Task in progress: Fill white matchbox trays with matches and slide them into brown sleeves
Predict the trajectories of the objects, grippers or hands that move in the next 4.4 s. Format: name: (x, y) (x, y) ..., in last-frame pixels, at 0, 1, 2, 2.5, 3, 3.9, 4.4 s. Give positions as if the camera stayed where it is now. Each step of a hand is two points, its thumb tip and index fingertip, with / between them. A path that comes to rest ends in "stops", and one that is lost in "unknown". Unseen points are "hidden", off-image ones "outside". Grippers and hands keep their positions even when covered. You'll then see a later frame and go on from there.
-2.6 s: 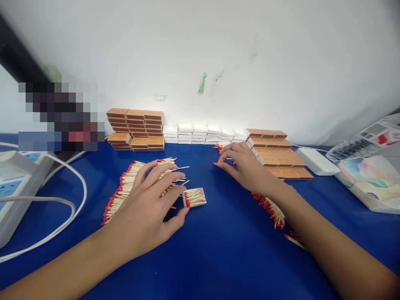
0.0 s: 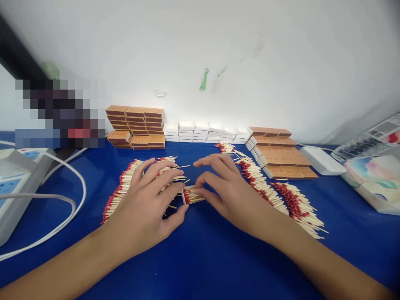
few red-tipped matches: hidden (238, 154) (226, 157) (192, 193) (195, 194) (191, 197) hidden
right hand: (201, 184)/(201, 190) (230, 154)/(229, 157) (226, 156)/(226, 160) (197, 189)/(198, 193) (203, 190)/(202, 193) (195, 197)/(196, 202) (201, 193)/(199, 200)

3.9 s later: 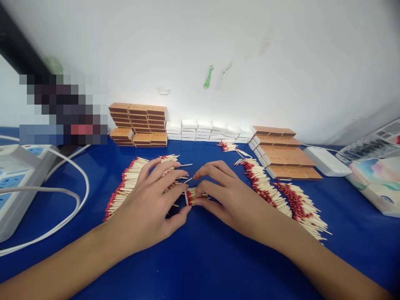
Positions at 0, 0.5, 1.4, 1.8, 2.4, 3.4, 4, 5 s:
few red-tipped matches: hidden hidden (239, 161) (227, 165) (224, 169) (194, 195) hidden hidden
few red-tipped matches: hidden hidden hidden hidden hidden hidden (238, 152) (227, 161)
right hand: (197, 195)/(198, 201) (203, 192)/(201, 199) (239, 160)/(236, 162) (227, 163)/(228, 167) (226, 167)/(229, 171) (195, 197)/(197, 199) (234, 153)/(231, 153) (229, 159)/(232, 163)

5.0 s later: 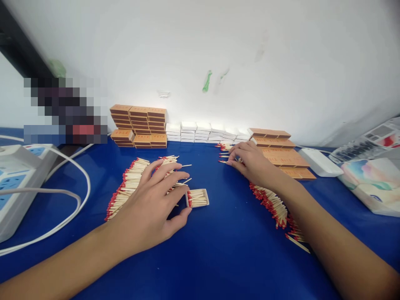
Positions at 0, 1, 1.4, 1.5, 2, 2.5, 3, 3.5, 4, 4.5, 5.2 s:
few red-tipped matches: (225, 162) (222, 165) (222, 164) (221, 166) (196, 189) hidden hidden hidden hidden hidden hidden
few red-tipped matches: hidden hidden hidden hidden hidden (226, 156) (225, 158) (223, 163) (223, 165) (203, 183) (197, 191)
right hand: (227, 160)/(230, 164) (226, 164)/(228, 167) (225, 164)/(227, 168) (224, 163)/(227, 168) (202, 187)/(201, 192) (231, 155)/(227, 154) (229, 156)/(229, 160) (226, 160)/(226, 164) (226, 163)/(227, 166) (209, 179)/(208, 184) (201, 187)/(200, 193)

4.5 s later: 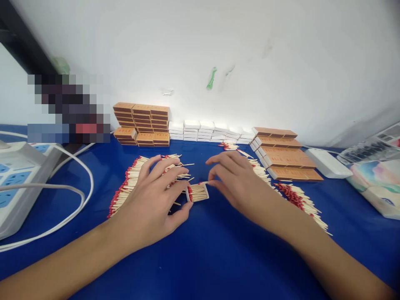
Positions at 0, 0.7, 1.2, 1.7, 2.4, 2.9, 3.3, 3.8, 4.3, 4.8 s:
few red-tipped matches: (205, 182) (198, 190) hidden hidden hidden hidden hidden hidden hidden hidden
few red-tipped matches: hidden (229, 154) (229, 157) (232, 158) (228, 164) (196, 195) hidden hidden hidden hidden
few red-tipped matches: hidden hidden hidden hidden hidden hidden hidden (243, 160) (236, 160) (231, 165)
right hand: (211, 178)/(210, 183) (202, 186)/(202, 192) (229, 157)/(228, 158) (235, 154)/(237, 157) (228, 162)/(231, 167) (200, 195)/(203, 199) (212, 177)/(215, 181) (246, 158)/(246, 165) (242, 157)/(239, 163) (233, 162)/(235, 167)

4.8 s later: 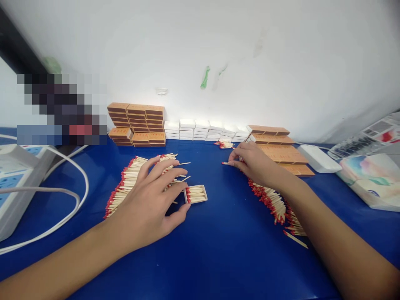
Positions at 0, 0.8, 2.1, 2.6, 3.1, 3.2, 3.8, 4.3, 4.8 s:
few red-tipped matches: (227, 163) (215, 171) hidden hidden hidden hidden hidden hidden hidden
few red-tipped matches: hidden hidden (238, 150) (232, 150) (229, 151) (223, 154) (211, 174) stops
right hand: (229, 160)/(231, 165) (217, 169)/(220, 174) (243, 148)/(243, 155) (236, 150)/(239, 156) (234, 146)/(235, 151) (226, 152)/(227, 157) (220, 170)/(221, 176) stops

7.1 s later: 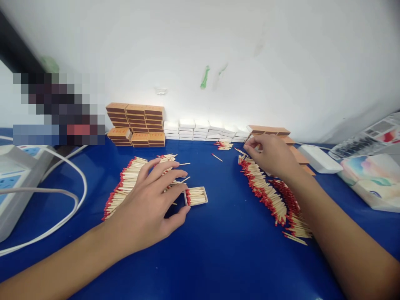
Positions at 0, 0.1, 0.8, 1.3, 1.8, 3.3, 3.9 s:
right hand: (245, 146)/(244, 151) (241, 149)/(244, 154) (221, 153)/(223, 158) (218, 157)/(219, 159) (218, 159)/(219, 164) (220, 163)/(223, 166) (222, 162)/(224, 166)

